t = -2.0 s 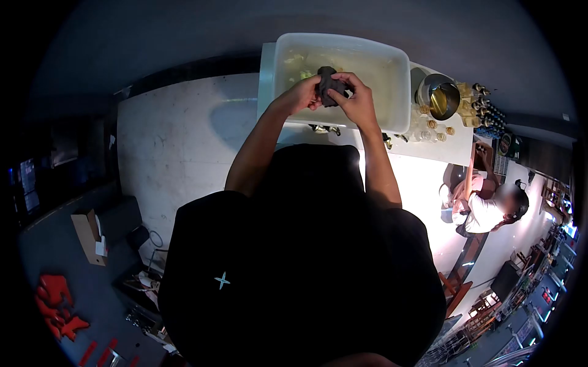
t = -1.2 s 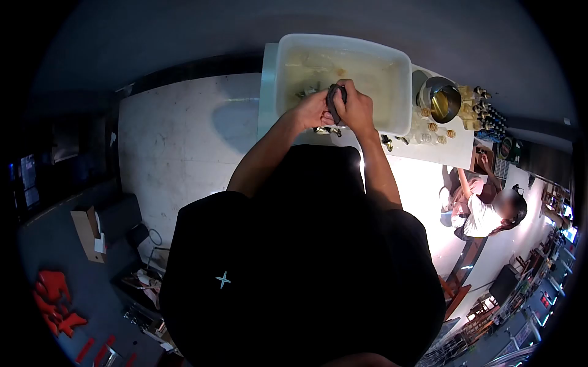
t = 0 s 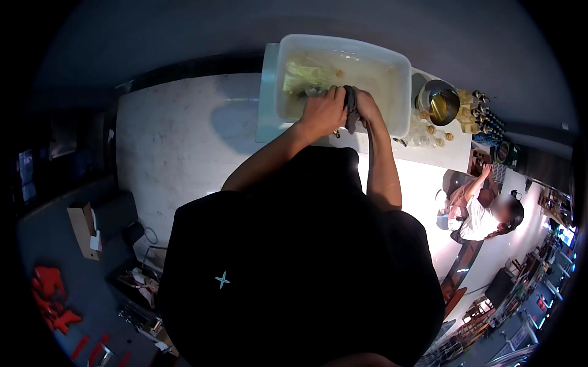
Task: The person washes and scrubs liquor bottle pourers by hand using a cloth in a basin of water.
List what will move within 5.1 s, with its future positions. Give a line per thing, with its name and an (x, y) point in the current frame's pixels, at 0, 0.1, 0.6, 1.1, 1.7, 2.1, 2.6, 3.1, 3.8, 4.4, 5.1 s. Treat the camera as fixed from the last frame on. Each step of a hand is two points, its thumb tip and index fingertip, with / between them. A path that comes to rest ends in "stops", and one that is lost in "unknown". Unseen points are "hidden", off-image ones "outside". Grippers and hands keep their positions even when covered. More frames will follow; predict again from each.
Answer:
dark gray cloth: (351, 107) (352, 108) (344, 98) (334, 104) (346, 92) (353, 98) (359, 107) (349, 98) (339, 90) stops
left hand: (345, 108)/(339, 98) (346, 107)/(341, 97) (343, 96)/(337, 90) (334, 86)/(325, 100) (341, 82)/(341, 93) (334, 83)/(329, 83) (328, 106)/(326, 104) (331, 89)/(327, 100) (327, 87)/(329, 100) (332, 86)/(332, 99) (335, 84)/(331, 92)
right hand: (353, 88)/(346, 98) (352, 86)/(347, 99) (349, 76)/(346, 82) (331, 94)/(338, 90) (351, 80)/(353, 80) (365, 85)/(356, 83) (354, 113)/(364, 104) (359, 95)/(355, 90) (333, 91)/(336, 78) (336, 85)/(338, 85) (337, 76)/(339, 78)

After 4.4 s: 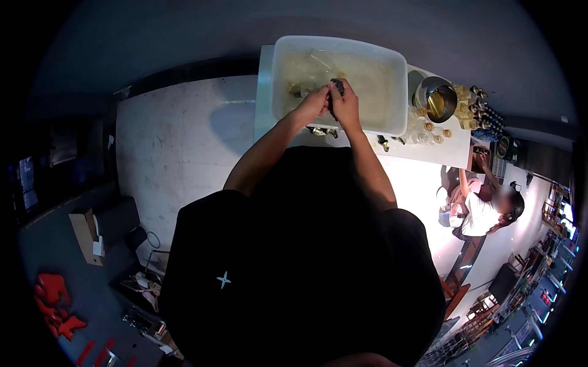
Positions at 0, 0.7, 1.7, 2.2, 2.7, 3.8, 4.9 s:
dark gray cloth: (335, 94) (336, 91) (332, 84) (332, 106) (336, 86) (348, 101) (334, 114)
left hand: (327, 86)/(328, 99) (330, 84)/(327, 92) (324, 80)/(327, 94) (332, 94)/(332, 92) (334, 89)/(338, 88) (319, 107)/(321, 104) (322, 106)/(316, 112)
right hand: (331, 85)/(333, 85) (332, 76)/(334, 78) (326, 83)/(329, 79) (327, 79)/(321, 81) (330, 76)/(335, 73) (343, 101)/(349, 88) (340, 111)/(344, 112)

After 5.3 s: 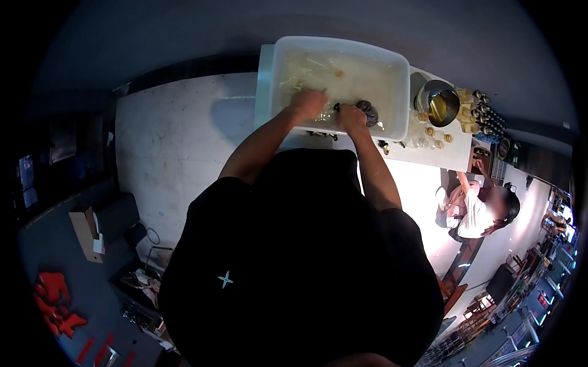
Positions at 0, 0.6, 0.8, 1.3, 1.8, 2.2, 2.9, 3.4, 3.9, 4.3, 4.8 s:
gold metal pourer spout: hidden hidden hidden (316, 88) (316, 88) (319, 93) (318, 98) (319, 102) (319, 93) stops
black rubber pourer stopper: (337, 107) (332, 113) (335, 107) (344, 88) (337, 94) (330, 94) (327, 97) (325, 102) (327, 91) (326, 86) (321, 87)
left hand: (323, 103)/(319, 102) (299, 97)/(301, 91) (299, 92)/(300, 85) (315, 92)/(314, 85) (313, 90)/(314, 84) (312, 93)/(314, 88) (312, 98)/(313, 94) (316, 103)/(318, 98) (316, 95)/(317, 90) (312, 86)/(314, 83) (314, 90)/(322, 88)
right hand: (342, 114)/(344, 114) (336, 117)/(335, 113) (335, 117)/(337, 111) (339, 93)/(342, 81) (335, 102)/(340, 92) (331, 100)/(332, 92) (331, 101)/(328, 94) (327, 103)/(324, 97) (325, 94)/(322, 88) (328, 92)/(327, 82) (325, 95)/(326, 85)

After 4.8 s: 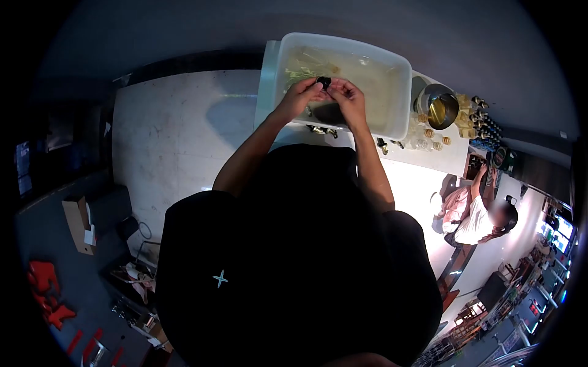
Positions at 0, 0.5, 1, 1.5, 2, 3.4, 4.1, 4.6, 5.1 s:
gold metal pourer spout: (321, 83) (321, 89) (327, 95) (302, 112) (320, 127) (301, 130) (301, 130) (297, 128) (303, 129)
black rubber pourer stopper: (325, 82) (322, 85) (329, 94) hidden hidden hidden hidden hidden hidden
left hand: (319, 85)/(327, 83) (315, 83)/(327, 86) (322, 96)/(325, 88) (295, 111)/(298, 110) (311, 132)/(311, 127) (290, 125)/(286, 126) (264, 118)/(265, 120) (299, 138)/(305, 127) (303, 136)/(307, 128)
right hand: (329, 90)/(330, 80) (323, 91)/(326, 83) (332, 98)/(333, 93) (331, 111)/(331, 105) (320, 136)/(322, 131) (343, 126)/(341, 120) (337, 114)/(337, 108) (335, 103)/(334, 98) (330, 108)/(327, 92)

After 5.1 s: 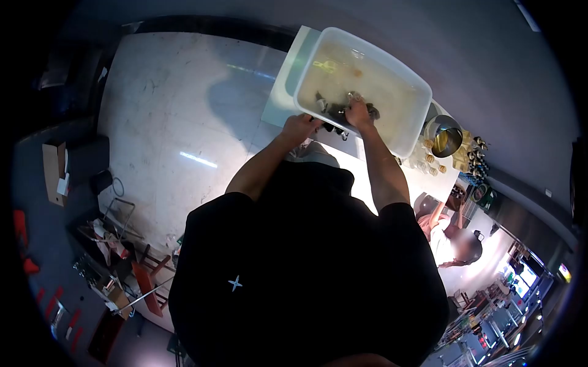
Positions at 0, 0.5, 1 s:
gold metal pourer spout: (317, 123) (334, 131) (341, 93)
left hand: (313, 129)/(320, 122) (331, 137)/(331, 134) (348, 90)/(349, 91)
right hand: (346, 109)/(347, 93) (348, 115)/(348, 103) (355, 122)/(355, 117)

